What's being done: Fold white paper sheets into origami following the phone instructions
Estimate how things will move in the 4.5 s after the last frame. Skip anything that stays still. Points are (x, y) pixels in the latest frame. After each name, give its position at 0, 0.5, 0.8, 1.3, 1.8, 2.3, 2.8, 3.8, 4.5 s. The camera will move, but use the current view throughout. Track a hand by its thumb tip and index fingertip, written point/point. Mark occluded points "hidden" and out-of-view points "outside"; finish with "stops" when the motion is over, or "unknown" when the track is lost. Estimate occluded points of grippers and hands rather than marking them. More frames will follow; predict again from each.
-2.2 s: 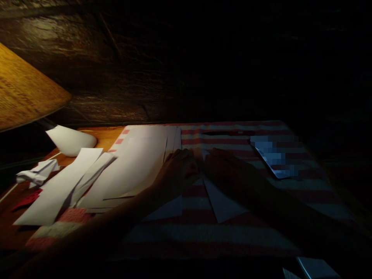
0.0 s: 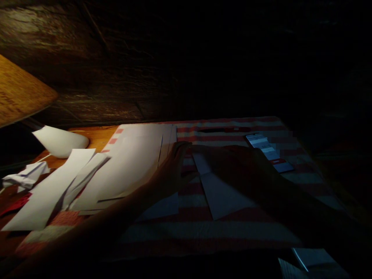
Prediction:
white paper sheet: (220, 186) (223, 175) (215, 171) (215, 172) (224, 170) (218, 180) (217, 181) stops
left hand: (196, 171)/(194, 146) (203, 187)/(214, 177) (190, 158)/(184, 140) (192, 161)/(184, 142) (201, 187)/(213, 174) (192, 167)/(194, 171) (198, 177)/(204, 154) (199, 178)/(201, 156) (203, 178)/(202, 155)
right hand: (225, 160)/(218, 153) (230, 149)/(228, 145) (230, 149)/(226, 142) (228, 148)/(225, 146) (235, 147)/(228, 145) (214, 172)/(206, 161) (210, 172)/(202, 161) stops

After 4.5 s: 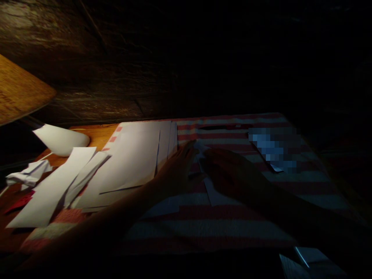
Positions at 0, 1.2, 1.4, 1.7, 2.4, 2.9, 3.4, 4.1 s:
left hand: (204, 175)/(202, 152) (205, 176)/(201, 154) (205, 176)/(202, 153) (205, 176)/(201, 154) (205, 176)/(201, 152) (204, 176)/(202, 156) (204, 175)/(221, 170) (204, 175)/(221, 171)
right hand: (211, 170)/(201, 159) (212, 171)/(202, 158) (212, 171)/(201, 158) (212, 171)/(203, 157) (218, 182)/(205, 154) (243, 192)/(221, 161) (252, 184)/(229, 163) (255, 175)/(233, 156)

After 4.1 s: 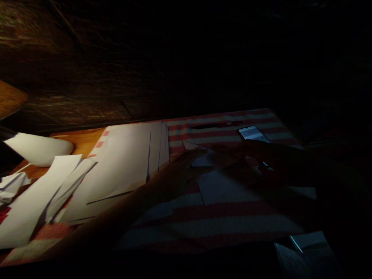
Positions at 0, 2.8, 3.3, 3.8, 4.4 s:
white paper sheet: (214, 178) (214, 173) (215, 174) (216, 173) (214, 164)
left hand: (197, 175)/(214, 170) (196, 175)/(213, 171) (195, 181)/(204, 178) (197, 186)/(205, 181) (199, 182)/(202, 182)

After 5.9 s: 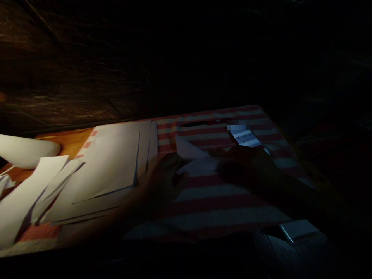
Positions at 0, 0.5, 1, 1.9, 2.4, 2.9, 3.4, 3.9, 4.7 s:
white paper sheet: (196, 160) (196, 161) (195, 168) (193, 163) (194, 164) (191, 162) (193, 161) (189, 159) (190, 163)
left hand: (186, 171)/(190, 166) (191, 174)/(189, 171) (181, 180)/(191, 182) (187, 177)/(183, 170) (186, 177)/(179, 168) (183, 175)/(175, 150) (194, 196)/(204, 181) (193, 199)/(203, 182) (180, 176)/(180, 162)
right hand: (224, 168)/(217, 154) (223, 173)/(220, 166) (221, 180)/(204, 177) (218, 176)/(209, 167) (216, 175)/(213, 157) (217, 175)/(213, 149) (216, 174)/(213, 149) (212, 185)/(199, 168) (220, 178)/(214, 162)

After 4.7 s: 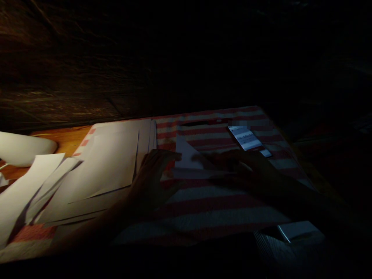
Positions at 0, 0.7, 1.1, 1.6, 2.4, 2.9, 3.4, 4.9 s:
white paper sheet: (192, 163) (202, 162) (201, 162) (200, 157) stops
left hand: (181, 176)/(182, 162) (181, 187)/(186, 190) (182, 186)/(182, 189) (185, 183)/(185, 185) (188, 183)/(199, 166) (196, 207)/(209, 185) (193, 202)/(205, 183) (168, 196)/(184, 184)
right hand: (222, 179)/(215, 163) (223, 161)/(224, 147) (225, 171)/(211, 167) (219, 187)/(208, 173) (220, 175)/(213, 151) (217, 199)/(208, 184) (219, 199)/(210, 187) (235, 185)/(220, 178)

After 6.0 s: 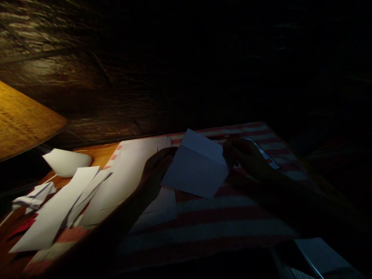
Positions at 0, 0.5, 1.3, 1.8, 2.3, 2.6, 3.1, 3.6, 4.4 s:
white paper sheet: (196, 164) (198, 173) (198, 180) (201, 184) (205, 202) (205, 198) (206, 204) (203, 191) (203, 192)
left hand: (175, 155)/(179, 150) (188, 165)/(188, 164) (174, 157)/(179, 153) (175, 158)/(178, 154) (203, 162)/(194, 168) (200, 167)/(196, 169) (200, 170)/(198, 172) (190, 160)/(186, 164) (196, 163)/(194, 162)
right hand: (224, 146)/(228, 154) (216, 159)/(223, 162) (216, 169)/(221, 170) (218, 165)/(218, 152) (199, 168)/(201, 164) (202, 165)/(205, 171) (202, 170)/(205, 174) (207, 156)/(212, 163) (204, 161)/(207, 162)

